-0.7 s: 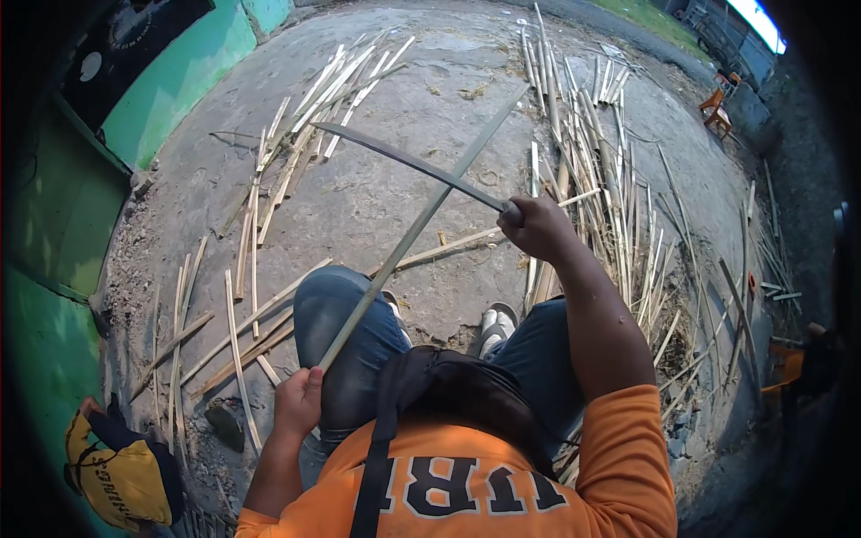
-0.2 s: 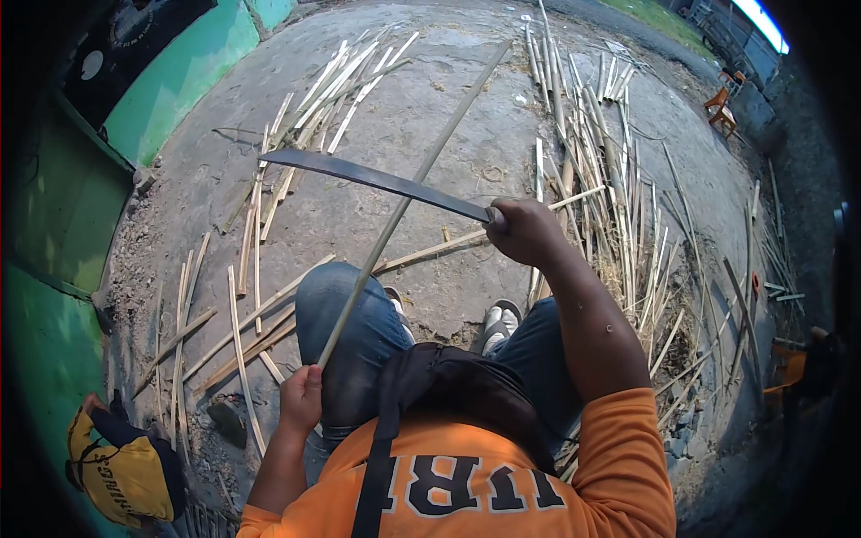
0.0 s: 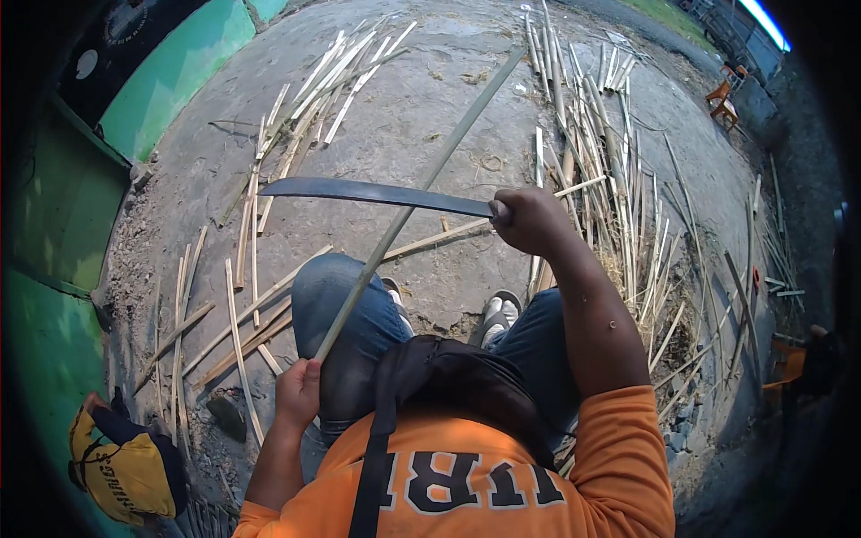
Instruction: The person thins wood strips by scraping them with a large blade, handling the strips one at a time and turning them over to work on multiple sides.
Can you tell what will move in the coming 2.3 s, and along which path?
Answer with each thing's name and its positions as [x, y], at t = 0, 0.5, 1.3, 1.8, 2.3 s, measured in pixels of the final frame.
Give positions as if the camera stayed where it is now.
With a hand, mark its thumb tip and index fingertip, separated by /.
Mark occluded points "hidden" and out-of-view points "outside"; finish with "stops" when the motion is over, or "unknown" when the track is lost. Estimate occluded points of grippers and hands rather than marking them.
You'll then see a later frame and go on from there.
large steel machete: [391, 195] [383, 213] [375, 189] [385, 197] [385, 185]
right hand: [495, 204]/[504, 209] [493, 217]/[502, 218] [488, 230]/[495, 214] [492, 220]/[502, 197] [489, 218]/[502, 196]

